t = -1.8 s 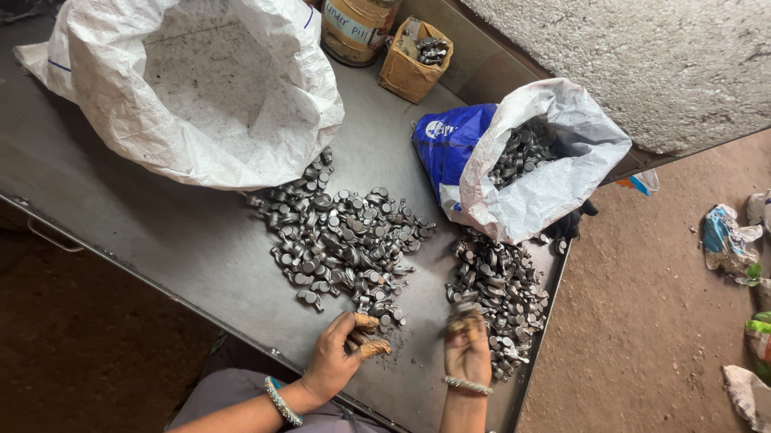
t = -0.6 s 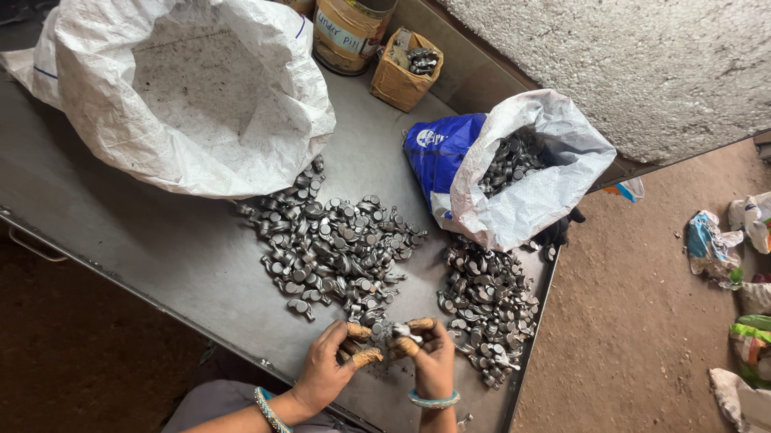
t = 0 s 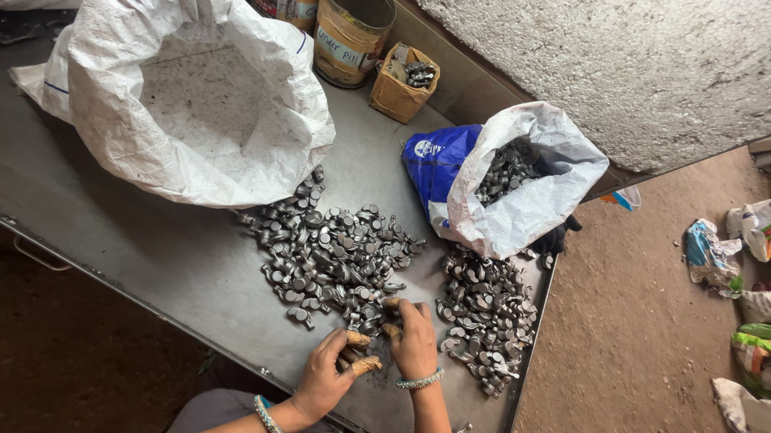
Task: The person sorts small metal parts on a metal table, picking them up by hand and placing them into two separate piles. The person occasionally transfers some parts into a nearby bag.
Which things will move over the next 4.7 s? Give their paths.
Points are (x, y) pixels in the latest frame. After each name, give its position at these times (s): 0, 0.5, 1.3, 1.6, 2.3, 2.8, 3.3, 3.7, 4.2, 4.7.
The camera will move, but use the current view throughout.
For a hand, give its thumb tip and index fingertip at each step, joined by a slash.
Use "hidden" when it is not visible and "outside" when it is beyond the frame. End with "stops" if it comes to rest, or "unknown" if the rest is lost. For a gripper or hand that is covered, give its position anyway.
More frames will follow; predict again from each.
small metal part: (392, 318) (382, 348) (387, 352) (387, 352) (383, 341) hidden hidden hidden hidden hidden
bunch of small metal parts: hidden hidden hidden hidden hidden (347, 309) (375, 321) (396, 333) (387, 335) (387, 336)
left hand: (374, 364)/(363, 343) (369, 360)/(366, 343) (367, 355)/(365, 337) (372, 350)/(372, 346) (369, 339)/(366, 340) (344, 335)/(332, 294) (362, 339)/(356, 299) (376, 343)/(373, 305) (376, 342)/(376, 321) (376, 340)/(378, 324)
right hand: (390, 328)/(391, 305) (394, 353)/(391, 337) (398, 346)/(393, 345) (402, 349)/(395, 342) (393, 346)/(398, 340) (364, 304)/(356, 285) (397, 319)/(395, 306) (416, 338)/(424, 327) (407, 345)/(413, 334) (408, 347)/(413, 335)

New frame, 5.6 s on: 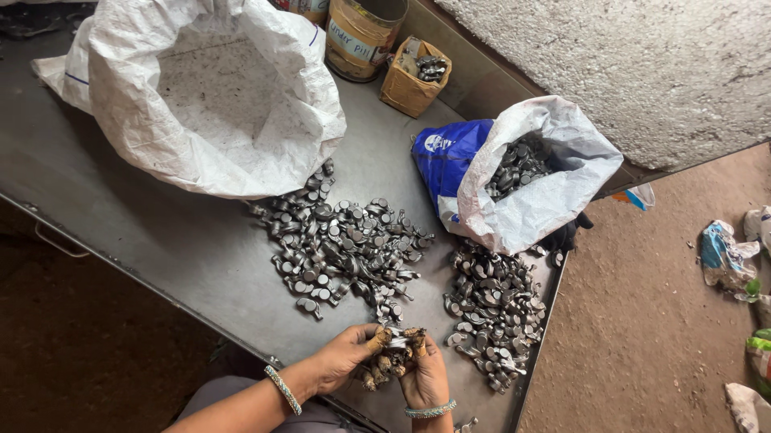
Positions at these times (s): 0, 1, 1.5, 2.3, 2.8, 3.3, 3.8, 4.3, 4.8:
left hand: (389, 333)/(399, 338) (396, 358)/(395, 328) (383, 344)/(398, 324) (384, 343)/(397, 328) (381, 347)/(389, 330) (364, 207)/(353, 187) (345, 125)/(329, 117) (339, 303)/(334, 284) (342, 312)/(339, 284)
right hand: (417, 336)/(410, 328) (414, 336)/(402, 324) (399, 354)/(396, 336) (400, 352)/(392, 335) (404, 346)/(393, 333) (370, 290)/(361, 282) (390, 292)/(382, 287) (520, 210)/(530, 207) (495, 167)/(524, 154)

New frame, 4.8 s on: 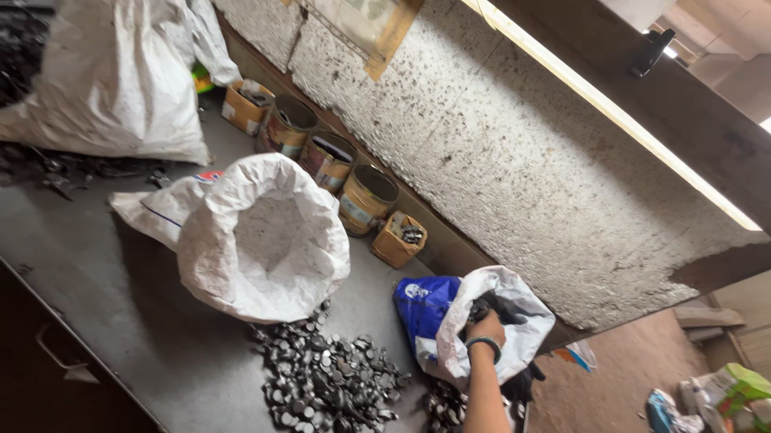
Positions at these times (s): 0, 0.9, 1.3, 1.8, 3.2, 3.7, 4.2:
small metal part: hidden outside outside outside (378, 285) hidden hidden
left hand: outside/(310, 422) outside outside outside (395, 277)/(387, 272) outside/(335, 424) outside/(336, 424)
right hand: (462, 311)/(484, 302) outside outside outside outside outside outside

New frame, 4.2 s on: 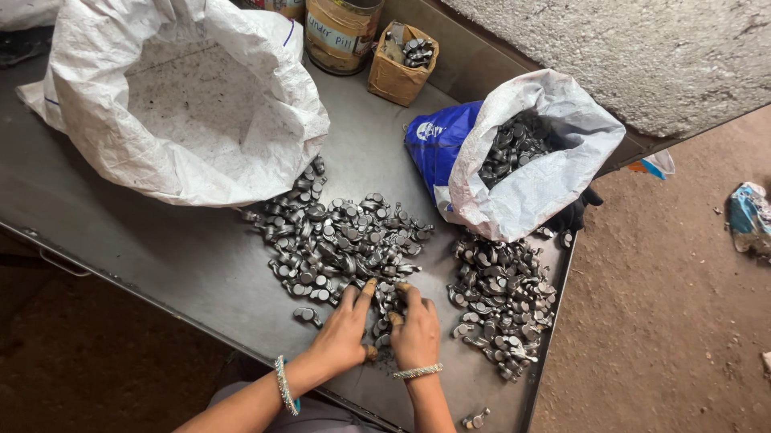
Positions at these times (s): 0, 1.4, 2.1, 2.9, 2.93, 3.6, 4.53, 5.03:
small metal part: hidden hidden (421, 348) (468, 331) (468, 329) hidden hidden hidden
left hand: (361, 345)/(369, 280) (369, 340)/(364, 303) (400, 360)/(403, 327) (384, 328)/(380, 317) (383, 328)/(380, 313) (379, 356)/(388, 298) (383, 329)/(387, 300) unknown
right hand: (399, 317)/(404, 290) (467, 317)/(494, 295) (419, 362)/(434, 333) (476, 317)/(485, 308) (476, 315)/(491, 305) (420, 345)/(434, 323) (432, 341)/(425, 321) unknown

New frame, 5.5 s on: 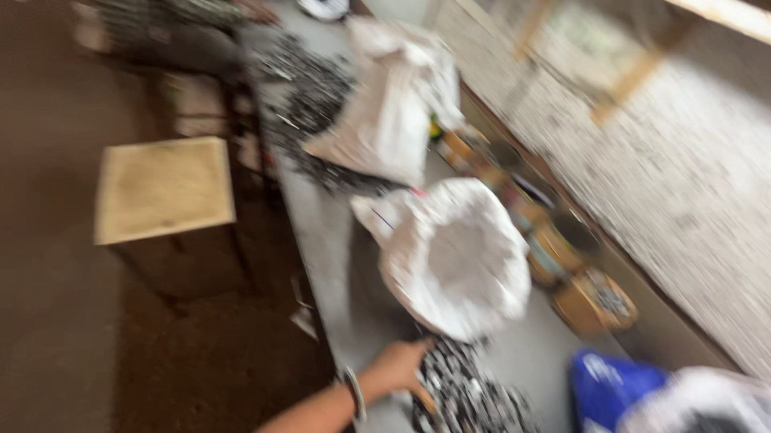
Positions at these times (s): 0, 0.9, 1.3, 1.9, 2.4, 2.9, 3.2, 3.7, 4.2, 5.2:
left hand: (439, 407)/(443, 334) (404, 431)/(424, 357) outside outside outside outside outside outside outside outside

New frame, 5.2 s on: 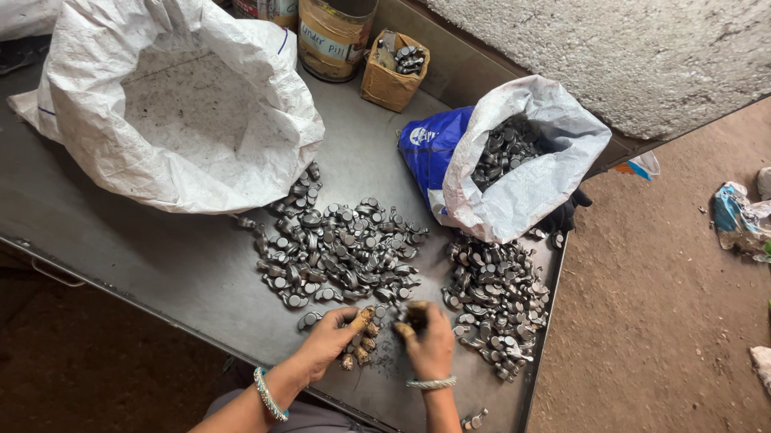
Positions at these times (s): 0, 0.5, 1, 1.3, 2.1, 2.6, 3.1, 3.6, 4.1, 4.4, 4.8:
handful of small metal parts: (358, 340) (351, 328) (362, 333) (369, 336) (372, 363) (369, 361) (356, 339) (345, 334) (352, 337) (359, 346) (348, 336)
small metal part: hidden hidden hidden hidden hidden hidden hidden (406, 319) (428, 335) hidden hidden
left hand: (367, 316)/(372, 327) (367, 344)/(355, 318) (382, 348)/(377, 322) (397, 353)/(380, 334) (387, 339)/(399, 347) (385, 336)/(395, 340) (360, 311)/(377, 319) (351, 302)/(362, 306) (360, 308)/(374, 315) (362, 311)/(381, 326) (349, 301)/(366, 315)
right hand: (405, 323)/(416, 307) (399, 319)/(385, 301) (421, 339)/(428, 316) (416, 345)/(419, 324) (419, 341)/(413, 331) (419, 349)/(421, 337) (403, 342)/(411, 328) (405, 327)/(416, 315) (434, 337)/(427, 321) (399, 315)/(404, 298) (387, 312)/(398, 295)

